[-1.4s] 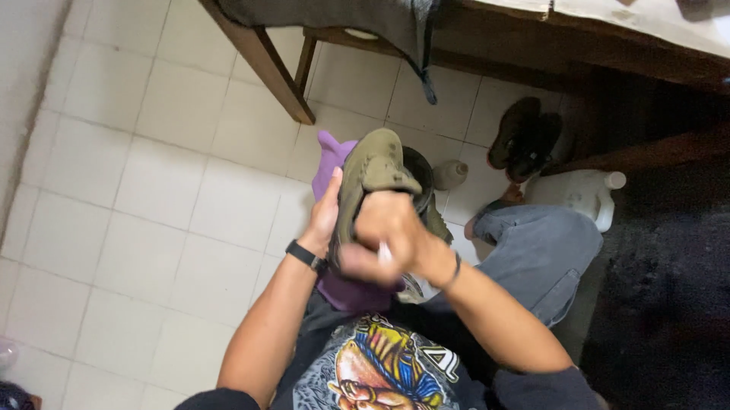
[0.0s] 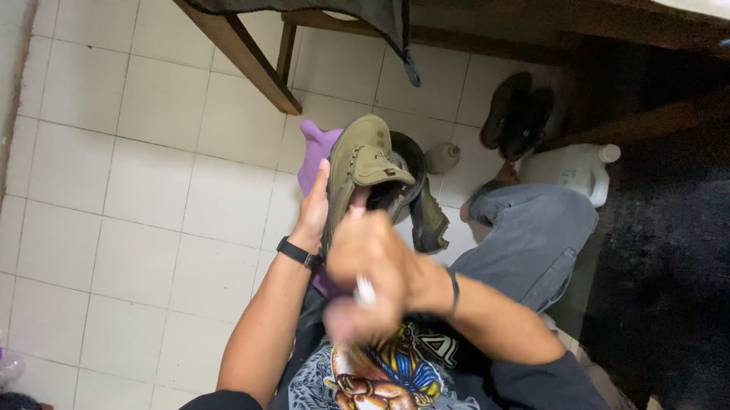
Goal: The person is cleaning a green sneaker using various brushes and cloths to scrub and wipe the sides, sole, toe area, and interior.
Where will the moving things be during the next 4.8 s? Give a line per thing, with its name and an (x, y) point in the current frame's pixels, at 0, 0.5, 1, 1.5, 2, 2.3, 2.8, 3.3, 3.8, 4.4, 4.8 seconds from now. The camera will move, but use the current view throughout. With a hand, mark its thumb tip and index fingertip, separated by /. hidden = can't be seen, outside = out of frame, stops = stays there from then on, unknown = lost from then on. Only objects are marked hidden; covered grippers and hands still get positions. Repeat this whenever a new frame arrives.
pink and white long-handled brush: (362, 253) (360, 246) (374, 243) (383, 240) (369, 228) (367, 264) (359, 258) (362, 242) (366, 246) (374, 229) (368, 255)
right hand: (323, 301)/(363, 272) (320, 301)/(359, 270) (336, 321)/(373, 287) (350, 297)/(384, 269) (335, 256)/(371, 256) (364, 302)/(368, 283) (339, 309)/(366, 285) (328, 283)/(365, 260) (335, 280)/(367, 263) (339, 276)/(373, 255) (321, 273)/(366, 257)

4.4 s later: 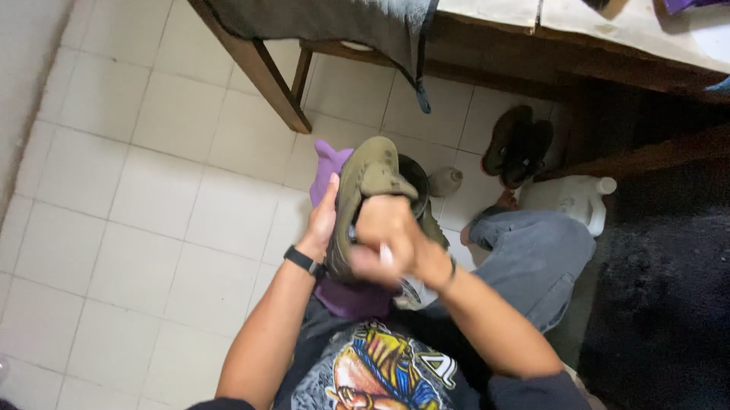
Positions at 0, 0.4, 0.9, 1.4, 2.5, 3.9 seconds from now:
pink and white long-handled brush: (384, 241) (377, 266) (375, 264) (380, 252) (398, 247) (375, 268)
right hand: (350, 284)/(382, 266) (333, 280)/(374, 269) (332, 291)/(373, 274) (341, 307)/(379, 277) (380, 297)/(402, 279) (358, 277)/(376, 286)

